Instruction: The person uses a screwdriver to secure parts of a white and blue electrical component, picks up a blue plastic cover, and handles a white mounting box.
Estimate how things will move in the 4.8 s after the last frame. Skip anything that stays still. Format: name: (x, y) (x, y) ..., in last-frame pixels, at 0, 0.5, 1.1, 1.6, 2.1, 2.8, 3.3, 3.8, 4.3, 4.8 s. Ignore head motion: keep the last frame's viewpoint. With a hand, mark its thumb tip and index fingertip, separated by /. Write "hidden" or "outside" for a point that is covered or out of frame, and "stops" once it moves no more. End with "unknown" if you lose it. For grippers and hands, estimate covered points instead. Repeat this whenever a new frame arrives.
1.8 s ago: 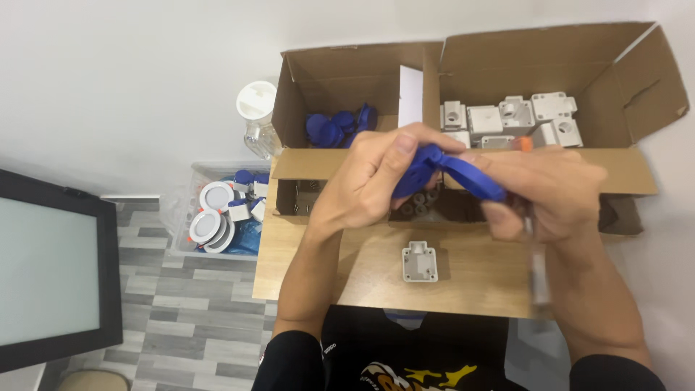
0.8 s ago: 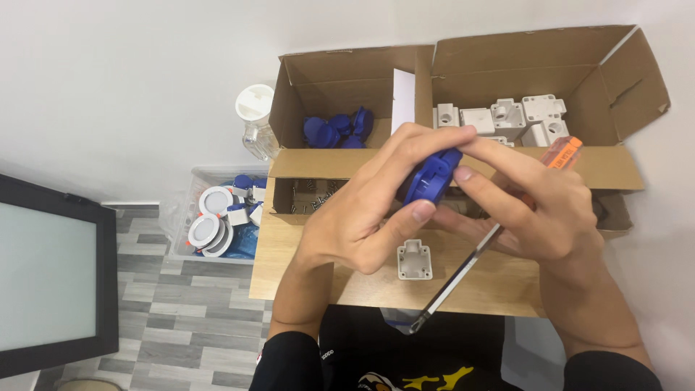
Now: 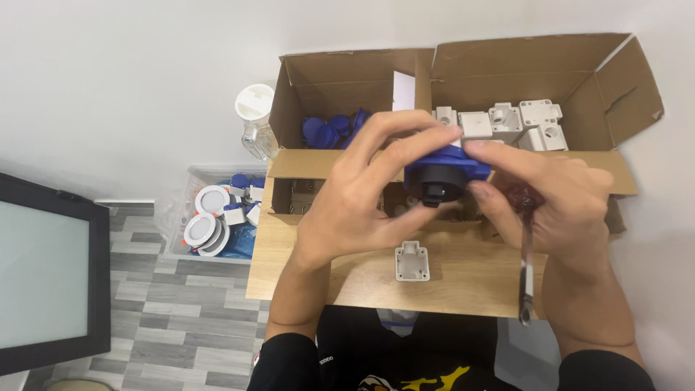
blue socket cover with black insert: (443, 174) (443, 168) (449, 167) (441, 172) (447, 169) (445, 173) (441, 177) (379, 175) (271, 121) (272, 63)
orange-handled screwdriver: (526, 239) (539, 237) (529, 227) (513, 230) (513, 227) (524, 240) (521, 240) (532, 241) (488, 233) (440, 246)
left hand: (447, 194)/(450, 131) (452, 205)/(447, 131) (463, 217)/(446, 129) (440, 199)/(440, 134) (421, 181)/(452, 158) (448, 211)/(452, 153) (432, 188)/(455, 160) (438, 193)/(392, 136) (217, 88)/(267, 82) (238, 64)/(246, 47)
right hand: (476, 177)/(478, 149) (480, 200)/(483, 146) (474, 191)/(491, 154) (474, 183)/(495, 168) (464, 188)/(482, 145) (481, 192)/(500, 178) (478, 188)/(483, 176) (495, 198)/(510, 193) (432, 208)/(440, 178) (427, 260)/(411, 243)

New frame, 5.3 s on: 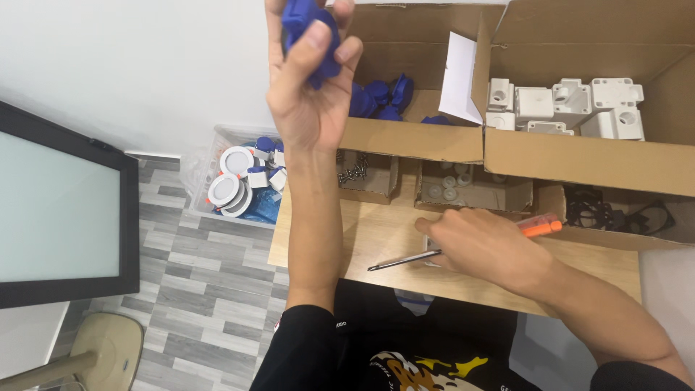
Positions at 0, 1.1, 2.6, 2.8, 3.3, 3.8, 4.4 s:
orange-handled screwdriver: (467, 245) (460, 246) (607, 261) (605, 262) (606, 265) (601, 264) (604, 256)
white mounting box: (433, 250) (436, 252) (577, 204) (575, 205) (572, 205) (564, 204) (563, 197)
left hand: (324, 36)/outside (419, 75)/(423, 51) (499, 225)/(560, 128) (494, 226)/(558, 126) (487, 237)/(568, 126) (485, 253)/(558, 127) (494, 259)/(558, 120)
right hand: (445, 254)/(433, 235) (438, 256)/(429, 234) (516, 237)/(582, 168) (504, 236)/(585, 169) (544, 216)/(583, 172) (568, 201)/(579, 174) (503, 229)/(597, 160)

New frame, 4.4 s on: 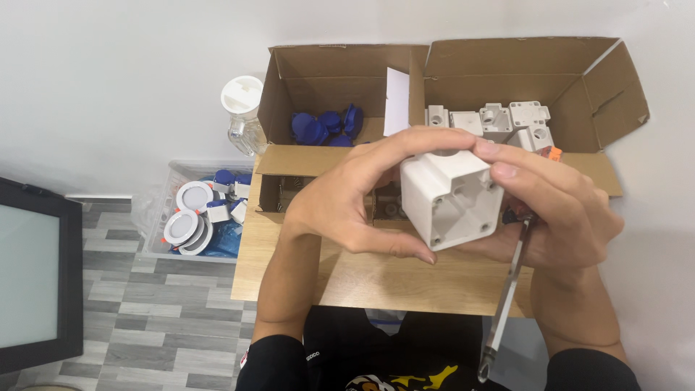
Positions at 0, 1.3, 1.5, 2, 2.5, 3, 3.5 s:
orange-handled screwdriver: (519, 250) (504, 238) (503, 238) (499, 234) (492, 232) (487, 242) (497, 244)
white mounting box: (452, 200) (440, 191) (436, 192) (437, 194) (434, 198) (450, 205) (460, 201)
left hand: (434, 264)/(465, 140) (430, 239)/(420, 149) (427, 226)/(419, 151) (429, 219)/(425, 163) (438, 235)/(418, 182) (459, 243)/(420, 191) (456, 236)/(425, 192)
right hand: (440, 236)/(501, 170) (450, 211)/(492, 179) (422, 223)/(490, 177) (441, 220)/(492, 173) (451, 201)/(485, 167) (453, 214)/(486, 155) (470, 198)/(501, 161)

